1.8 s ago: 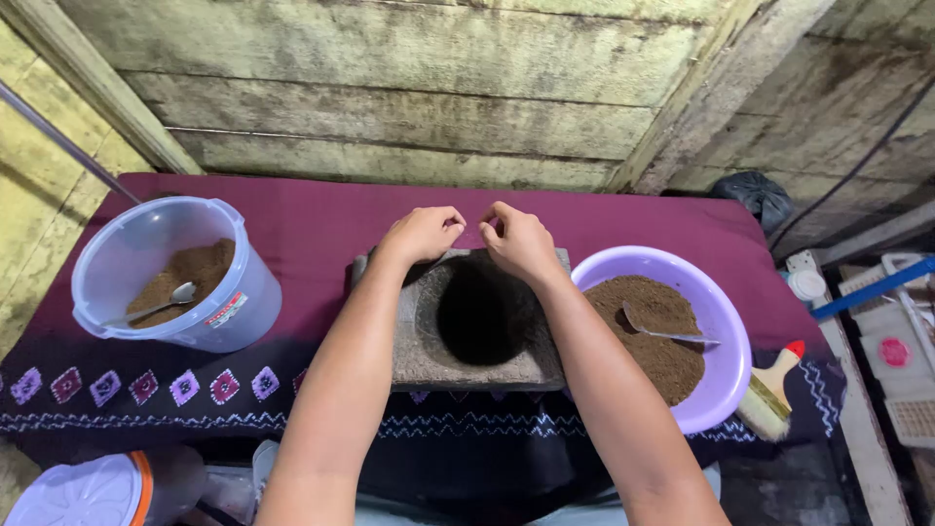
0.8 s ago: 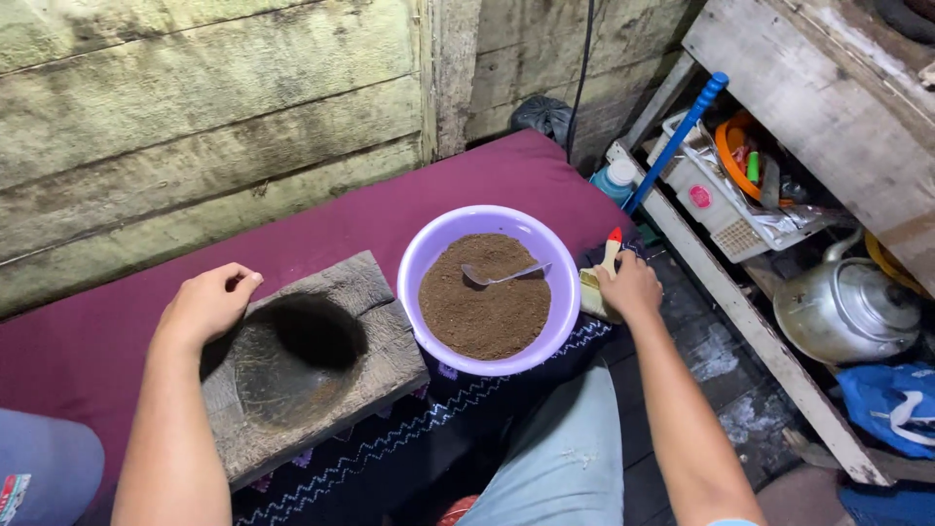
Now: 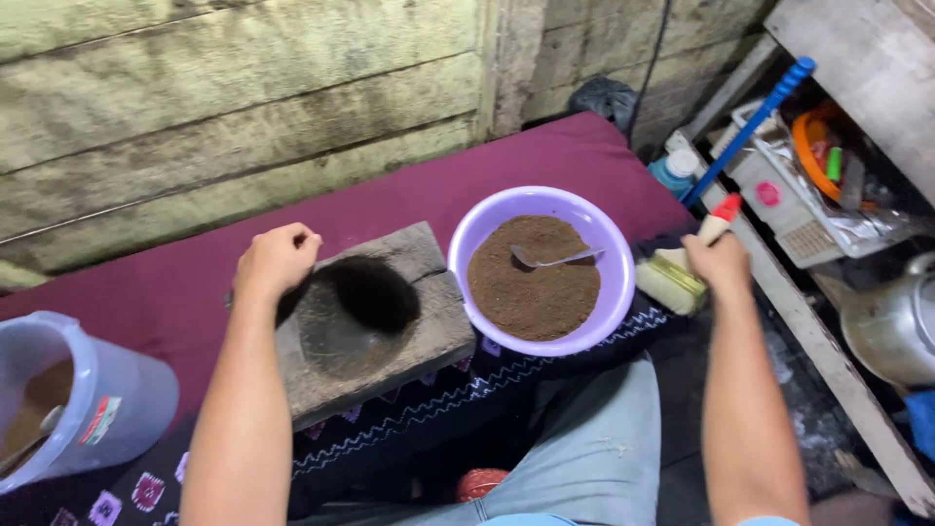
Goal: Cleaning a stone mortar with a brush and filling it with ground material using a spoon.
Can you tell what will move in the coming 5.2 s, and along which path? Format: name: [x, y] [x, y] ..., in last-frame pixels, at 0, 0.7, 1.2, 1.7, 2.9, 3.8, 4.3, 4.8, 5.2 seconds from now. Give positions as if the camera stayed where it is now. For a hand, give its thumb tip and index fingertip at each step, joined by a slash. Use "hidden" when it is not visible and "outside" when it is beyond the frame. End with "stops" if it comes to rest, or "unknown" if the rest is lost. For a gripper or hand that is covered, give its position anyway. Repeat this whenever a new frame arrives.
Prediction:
paintbrush with red-tipped handle: [687, 266] [448, 250] [336, 284] [305, 290] [256, 335] [316, 286] [325, 314] [303, 314] [299, 339]
left hand: [314, 238]/[316, 246] [251, 327]/[224, 292] [255, 322]/[238, 305] [246, 323]/[234, 305] [215, 308]/[243, 311] [237, 315]/[249, 309] stops
right hand: [686, 238]/[704, 245] [470, 238]/[467, 226] [337, 274]/[355, 269] [314, 262]/[332, 274] [275, 305]/[267, 303] [325, 252]/[332, 252] [339, 302]/[337, 295] [320, 309]/[316, 302] [311, 343]/[296, 337]

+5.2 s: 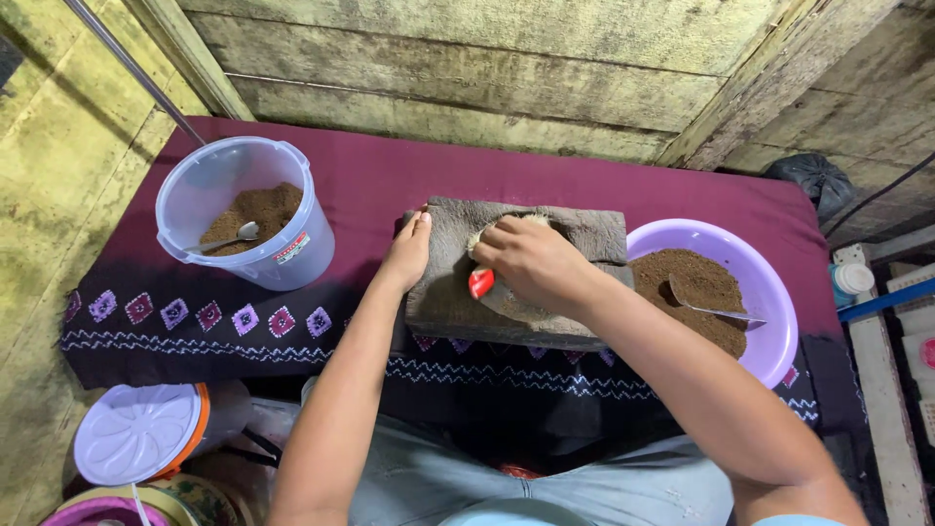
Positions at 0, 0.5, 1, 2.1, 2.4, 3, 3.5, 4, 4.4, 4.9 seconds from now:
paintbrush with red-tipped handle: [494, 260] [503, 236] [492, 258] [490, 270] [517, 249] [530, 256] [527, 253] [530, 266] [538, 246] [527, 269]
left hand: [426, 214]/[425, 213] [436, 216]/[422, 212] [435, 215]/[422, 209] [437, 216]/[420, 211] [438, 219]/[423, 215] [436, 216]/[420, 211] [436, 218]/[419, 213] [458, 157]/[455, 148] [473, 165]/[471, 179] [470, 164]/[472, 179]
right hand: [492, 268]/[483, 258] [507, 244]/[516, 228] [501, 265]/[516, 258] [493, 272]/[502, 271] [502, 233]/[511, 224] [531, 256]/[530, 251] [534, 259]/[539, 249] [530, 268]/[527, 262] [539, 245]/[545, 244] [539, 269]/[533, 259]

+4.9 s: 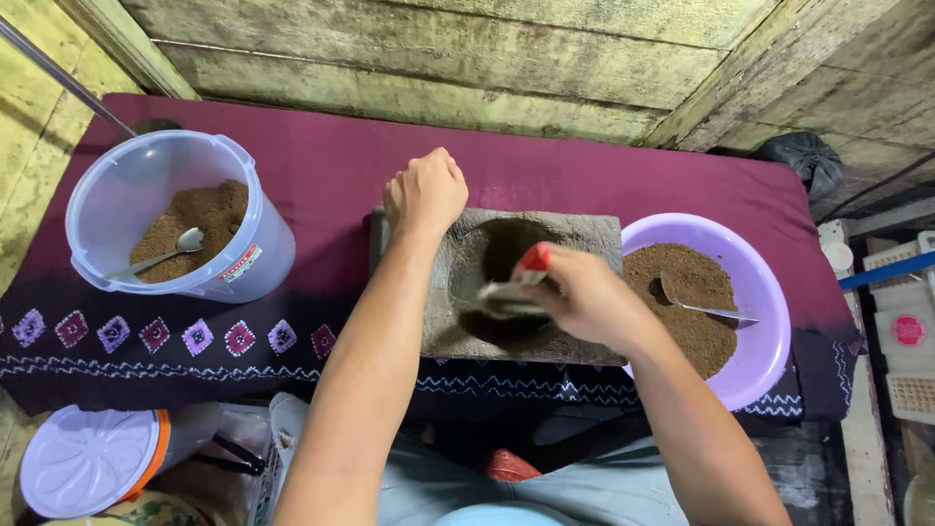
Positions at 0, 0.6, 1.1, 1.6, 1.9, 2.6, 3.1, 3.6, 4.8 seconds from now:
paintbrush with red-tipped handle: [513, 291] [534, 267] [510, 294] [535, 253] [512, 290] [513, 294] [502, 296] [497, 290] [518, 259]
right hand: [526, 290]/[519, 280] [546, 270]/[542, 262] [517, 290]/[512, 286] [544, 255]/[549, 259] [520, 285]/[517, 278] [526, 298]/[524, 290] [506, 300]/[501, 291] [491, 300]/[503, 294] [515, 275]/[523, 257]

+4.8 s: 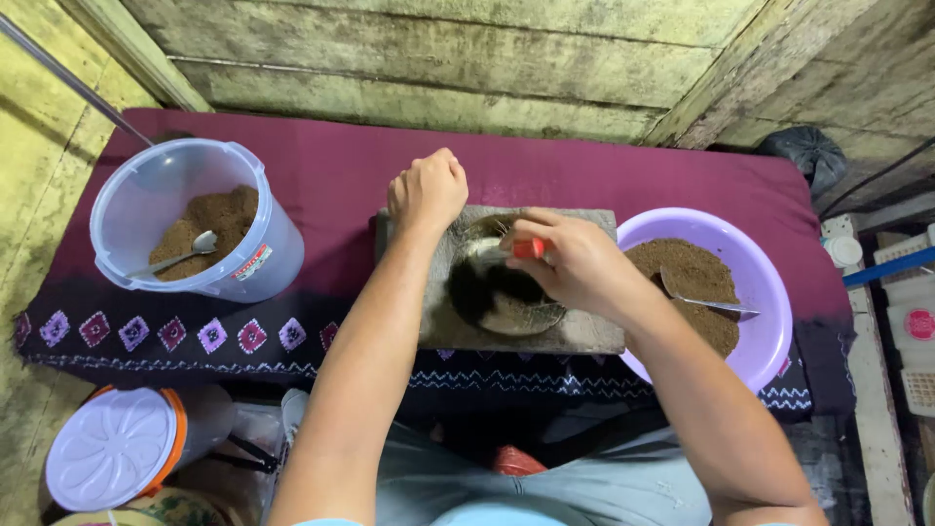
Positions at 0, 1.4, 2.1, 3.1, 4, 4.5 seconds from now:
paintbrush with red-tipped handle: [513, 250] [478, 270] [461, 269] [579, 234] [567, 245] [513, 275]
right hand: [510, 265]/[517, 247] [476, 286]/[476, 266] [474, 276]/[477, 271] [612, 208]/[599, 206] [575, 232]/[576, 223] [513, 272]/[523, 267]

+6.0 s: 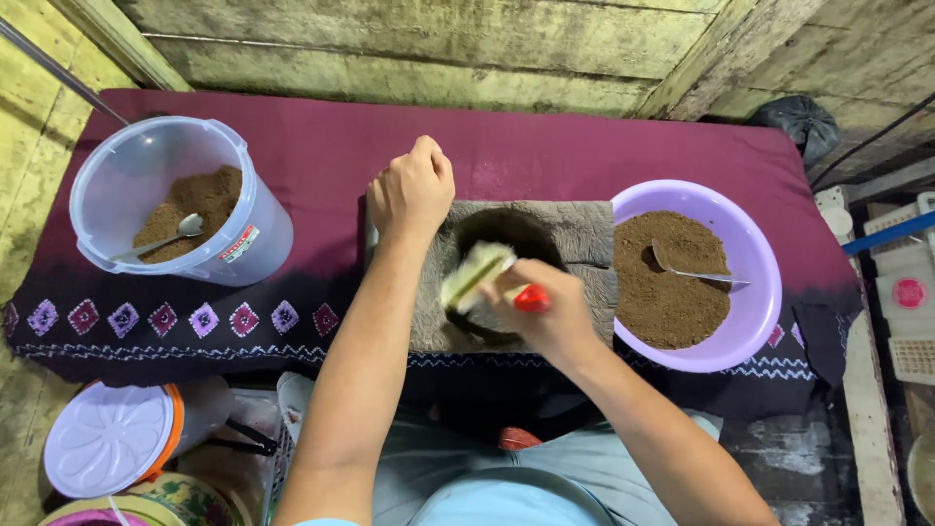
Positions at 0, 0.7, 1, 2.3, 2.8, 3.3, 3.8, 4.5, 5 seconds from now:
paintbrush with red-tipped handle: [488, 279] [492, 288] [495, 272] [497, 281] [517, 276] [504, 269] [480, 263] [493, 261] [481, 266]
right hand: [488, 292]/[497, 293] [498, 282]/[501, 274] [510, 298]/[517, 285] [509, 308]/[506, 299] [523, 283]/[531, 271] [508, 266]/[504, 255] [478, 278]/[482, 254] [503, 271]/[514, 265] [481, 285]/[490, 265]

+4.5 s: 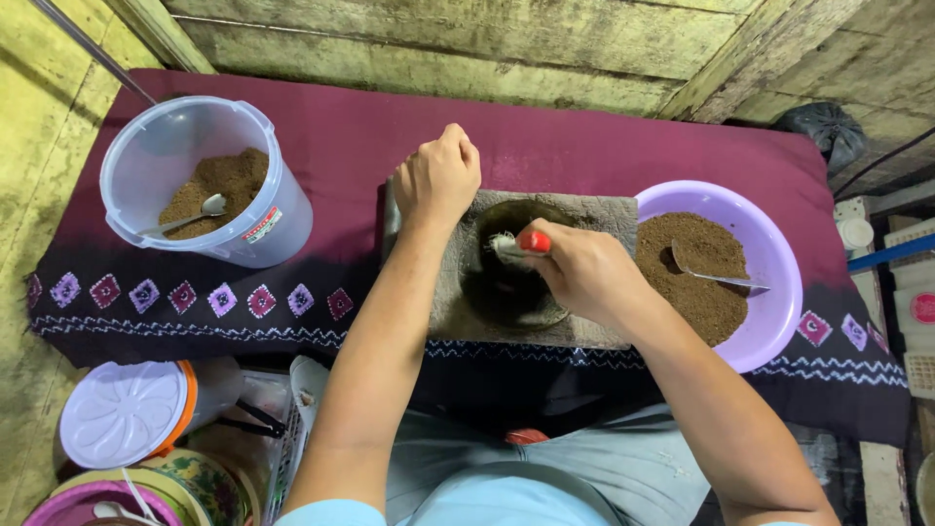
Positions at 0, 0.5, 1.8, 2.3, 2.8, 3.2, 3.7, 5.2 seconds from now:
paintbrush with red-tipped handle: [516, 250] [503, 255] [539, 241] [661, 226] [809, 302] [913, 352] [829, 325] [829, 325]
metal spoon: [711, 278] [711, 278] [711, 278] [711, 278] [711, 278] [711, 278] [711, 278] [754, 269]
left hand: [461, 146]/[461, 157] [460, 146]/[459, 158] [461, 143]/[457, 158] [457, 140]/[459, 156] [459, 128]/[460, 139] [460, 120]/[463, 134] stops
right hand: [525, 260]/[538, 254] [502, 273]/[512, 253] [545, 258]/[549, 233] [668, 205]/[663, 197] [800, 306]/[795, 309] [909, 352]/[905, 347] [843, 328]/[858, 315] [765, 294]/[769, 285]

